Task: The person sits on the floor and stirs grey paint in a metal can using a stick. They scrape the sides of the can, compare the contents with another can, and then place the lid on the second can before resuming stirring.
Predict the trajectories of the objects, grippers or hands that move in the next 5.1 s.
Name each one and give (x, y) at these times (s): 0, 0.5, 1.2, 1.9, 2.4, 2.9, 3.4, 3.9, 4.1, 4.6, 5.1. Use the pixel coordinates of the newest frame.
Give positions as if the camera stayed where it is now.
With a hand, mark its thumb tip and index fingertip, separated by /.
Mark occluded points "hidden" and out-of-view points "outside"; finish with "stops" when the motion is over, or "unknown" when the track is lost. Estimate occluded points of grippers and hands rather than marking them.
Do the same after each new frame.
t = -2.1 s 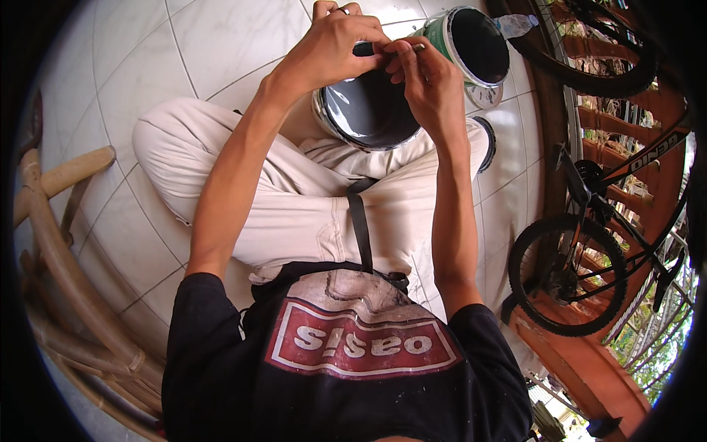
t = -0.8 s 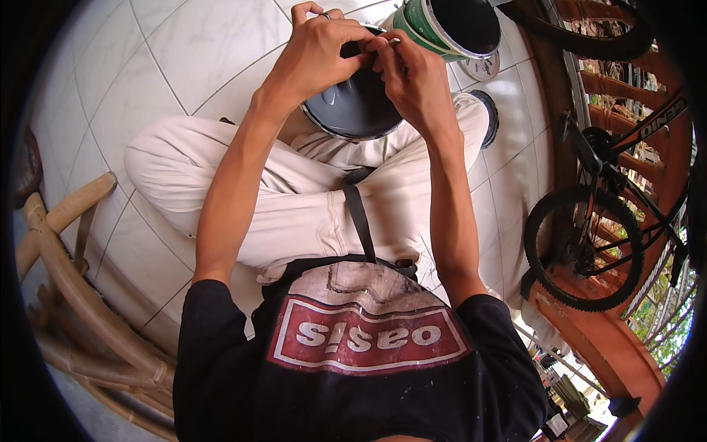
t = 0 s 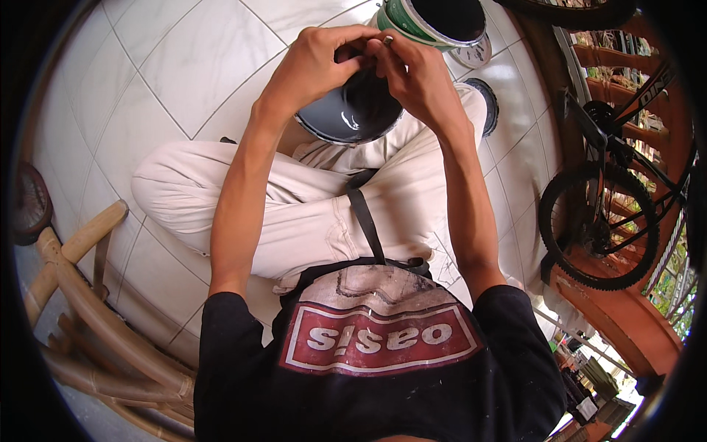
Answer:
paint-covered stirring stick: (367, 49) (357, 53) (357, 86) (372, 45) (360, 54) (358, 58) (345, 80) (359, 85) (345, 84) (332, 84) (356, 57)
left hand: (367, 61)/(376, 34) (352, 61)/(368, 38) (312, 24)/(320, 27) (314, 31)/(313, 36) (318, 27)/(315, 45) (320, 27)/(312, 50) (319, 25)/(310, 52) (318, 26)/(308, 53) (317, 29)/(312, 44) (316, 25)/(309, 44) (312, 27)/(302, 51)
right hand: (374, 48)/(379, 56) (358, 50)/(363, 50) (350, 65)/(358, 75) (361, 42)/(365, 58) (388, 29)/(364, 44) (350, 29)/(367, 66) (355, 37)/(357, 81) (360, 56)/(355, 71) (357, 59)/(341, 73) (352, 42)/(339, 68) (355, 41)/(363, 62)

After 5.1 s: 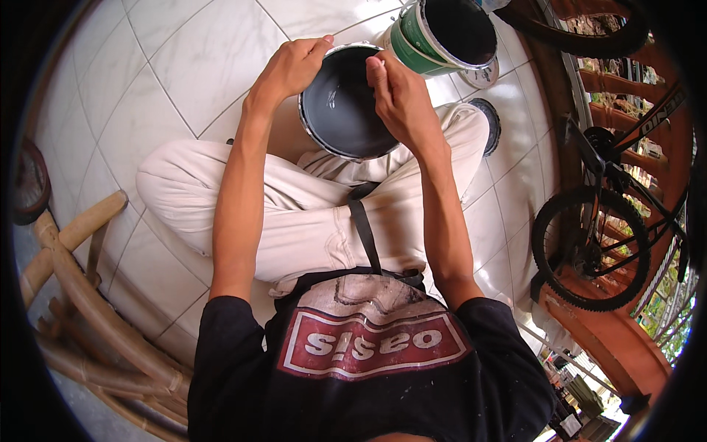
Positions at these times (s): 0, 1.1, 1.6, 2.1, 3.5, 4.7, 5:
paint-covered stirring stick: (371, 73) (368, 76) (343, 100) (357, 71) (334, 113) (339, 94) (347, 101)
left hand: (329, 37)/(317, 59) (325, 46)/(327, 55) (327, 49)/(327, 59) (326, 48)/(323, 62) (331, 53)/(331, 57) (328, 46)/(324, 61) (327, 45)/(325, 60)
right hand: (372, 58)/(376, 78) (367, 57)/(368, 79) (360, 65)/(355, 85) (372, 51)/(368, 65) (347, 82)/(345, 105) (358, 63)/(353, 82) (365, 67)/(355, 87)

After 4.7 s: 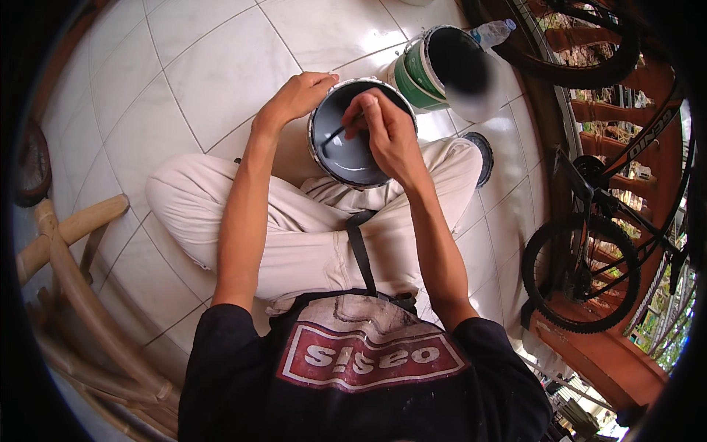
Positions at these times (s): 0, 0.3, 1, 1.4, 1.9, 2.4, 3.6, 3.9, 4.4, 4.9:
paint-covered stirring stick: (345, 126) (352, 133) (350, 125) (360, 109) (374, 135) (369, 128) (366, 131) (362, 129) (382, 128) (387, 125)
right hand: (364, 98)/(357, 115) (369, 102)/(359, 120) (375, 90)/(362, 107) (399, 83)/(381, 99) (419, 117)/(396, 126) (408, 108)/(387, 118) (408, 110)/(388, 121) (398, 108)/(380, 121) (414, 116)/(397, 128) (412, 111)/(398, 122)

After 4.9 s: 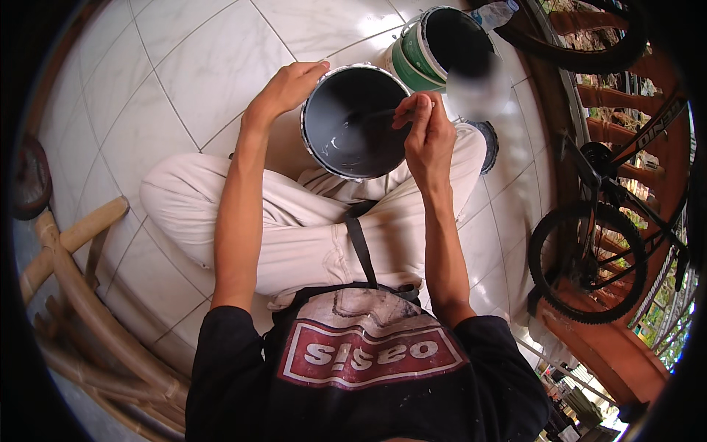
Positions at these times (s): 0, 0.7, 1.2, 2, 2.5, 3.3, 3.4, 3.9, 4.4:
paint-covered stirring stick: (384, 113) (353, 114) (356, 98) (384, 87) (364, 97) (365, 105) (347, 126) (348, 93) (381, 87)
right hand: (410, 97)/(397, 109) (354, 99)/(357, 110) (366, 77)/(361, 94) (406, 60)/(386, 84) (362, 78)/(363, 107) (368, 81)/(367, 109) (366, 82)/(358, 111) (379, 64)/(363, 90) (394, 63)/(382, 89)

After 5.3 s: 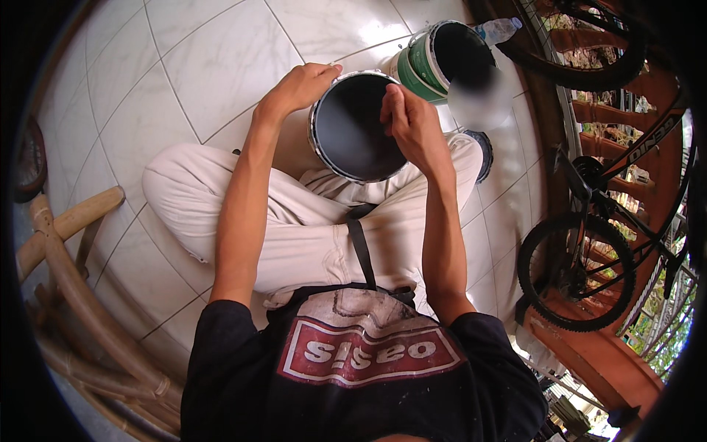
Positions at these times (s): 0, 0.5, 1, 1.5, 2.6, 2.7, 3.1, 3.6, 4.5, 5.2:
paint-covered stirring stick: (386, 115) (356, 123) (375, 92) (402, 112) (367, 125) (387, 113) (379, 116) (377, 112) (387, 125) (381, 105)
right hand: (393, 81)/(386, 107) (391, 83)/(375, 109) (410, 70)/(392, 93) (409, 85)/(400, 112) (416, 94)/(394, 114) (426, 96)/(403, 114) (422, 100)/(399, 115) (418, 103)/(394, 117) (411, 95)/(396, 113) (396, 91)/(382, 109)

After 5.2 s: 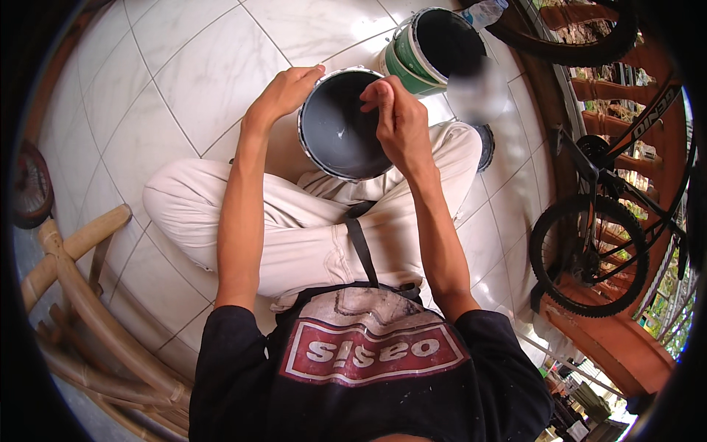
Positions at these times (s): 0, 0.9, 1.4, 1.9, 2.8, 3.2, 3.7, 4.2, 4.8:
paint-covered stirring stick: (362, 102) (365, 116) (379, 105) (389, 140) (372, 149) (384, 134) (389, 130) stops
left hand: (320, 66)/(313, 87) (320, 68)/(313, 88) (322, 69)/(318, 75) (321, 68)/(315, 80) (322, 71)/(318, 76) (319, 68)/(317, 82) (327, 52)/(330, 38) (469, 97)/(394, 72) (478, 96)/(400, 72)
right hand: (376, 86)/(366, 105) (372, 84)/(366, 105) (406, 80)/(392, 99) (412, 120)/(398, 136) (399, 121)/(385, 137) (422, 113)/(403, 114) (507, 94)/(488, 81) (488, 40)/(456, 27) (490, 29)/(463, 18)

